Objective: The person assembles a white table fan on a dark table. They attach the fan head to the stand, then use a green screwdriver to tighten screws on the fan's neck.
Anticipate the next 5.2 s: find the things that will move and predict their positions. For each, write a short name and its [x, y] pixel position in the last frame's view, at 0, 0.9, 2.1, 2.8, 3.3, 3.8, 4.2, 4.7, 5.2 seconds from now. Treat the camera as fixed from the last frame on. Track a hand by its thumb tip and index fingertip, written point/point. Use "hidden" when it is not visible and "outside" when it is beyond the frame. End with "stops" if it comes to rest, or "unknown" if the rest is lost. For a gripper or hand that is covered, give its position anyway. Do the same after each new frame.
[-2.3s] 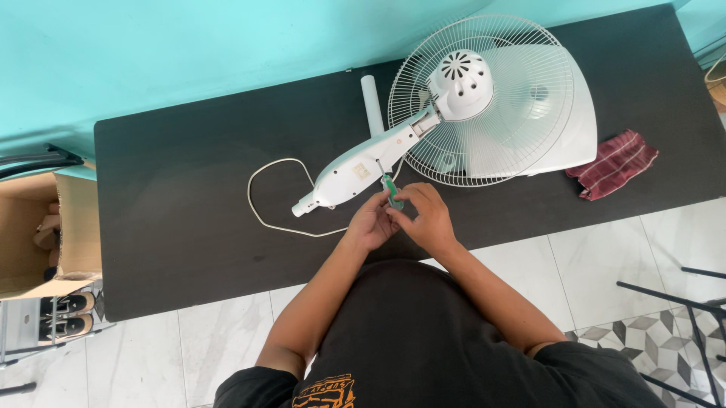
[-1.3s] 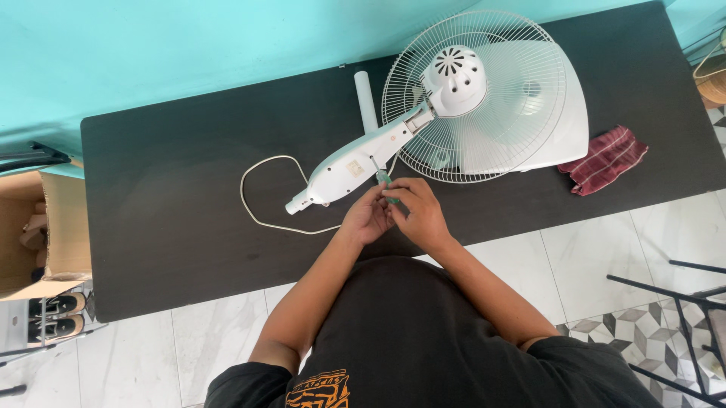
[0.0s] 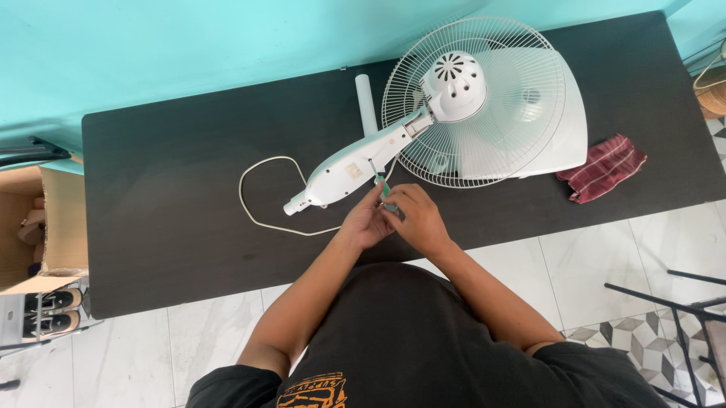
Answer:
green-handled screwdriver: [381, 185] [383, 184] [383, 185] [382, 185] [395, 189] [381, 184] stops
left hand: [378, 185]/[386, 194] [382, 188]/[390, 196] [380, 192]/[394, 195] [381, 187]/[393, 189] [389, 189]/[404, 197] [381, 188]/[389, 196] [377, 182]/[391, 189] stops
right hand: [384, 213]/[386, 201] [392, 211]/[389, 197] [383, 214]/[389, 197] [386, 212]/[387, 195] [389, 215]/[402, 193] [385, 215]/[382, 200] [387, 208]/[389, 189] [380, 207]/[390, 192] [388, 207]/[381, 192]

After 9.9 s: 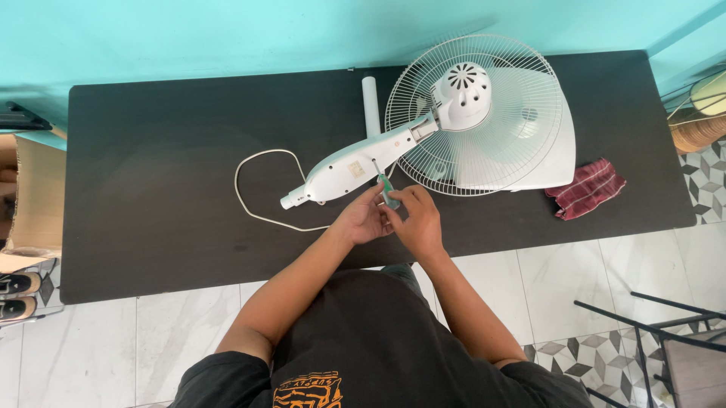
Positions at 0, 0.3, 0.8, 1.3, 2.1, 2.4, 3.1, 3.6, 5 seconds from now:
green-handled screwdriver: [385, 182] [383, 183] [384, 182] [387, 184] [384, 182] [382, 181] [367, 202] [356, 193] [352, 191]
left hand: [380, 183]/[392, 195] [383, 186]/[390, 195] [380, 181]/[391, 195] [384, 189]/[398, 194] [379, 185]/[392, 191] [377, 181]/[383, 189] [364, 201]/[373, 207] [354, 195]/[361, 200] [347, 194]/[359, 199]
right hand: [389, 210]/[393, 194] [389, 211]/[380, 195] [391, 210]/[391, 192] [387, 209]/[398, 196] [379, 206]/[387, 187] [385, 209]/[379, 192] [368, 230]/[366, 210] [358, 222]/[357, 203] [356, 218]/[351, 197]

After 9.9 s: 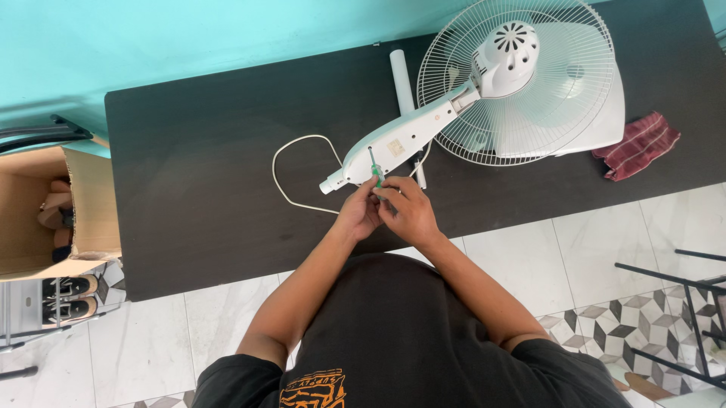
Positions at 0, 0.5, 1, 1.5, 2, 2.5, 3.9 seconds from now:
right hand: [383, 201]/[377, 190] [383, 200]/[376, 189] [382, 197]/[379, 185] [386, 194]/[381, 178] [381, 195]/[383, 182] [381, 196]/[390, 178] [387, 200]/[391, 179]

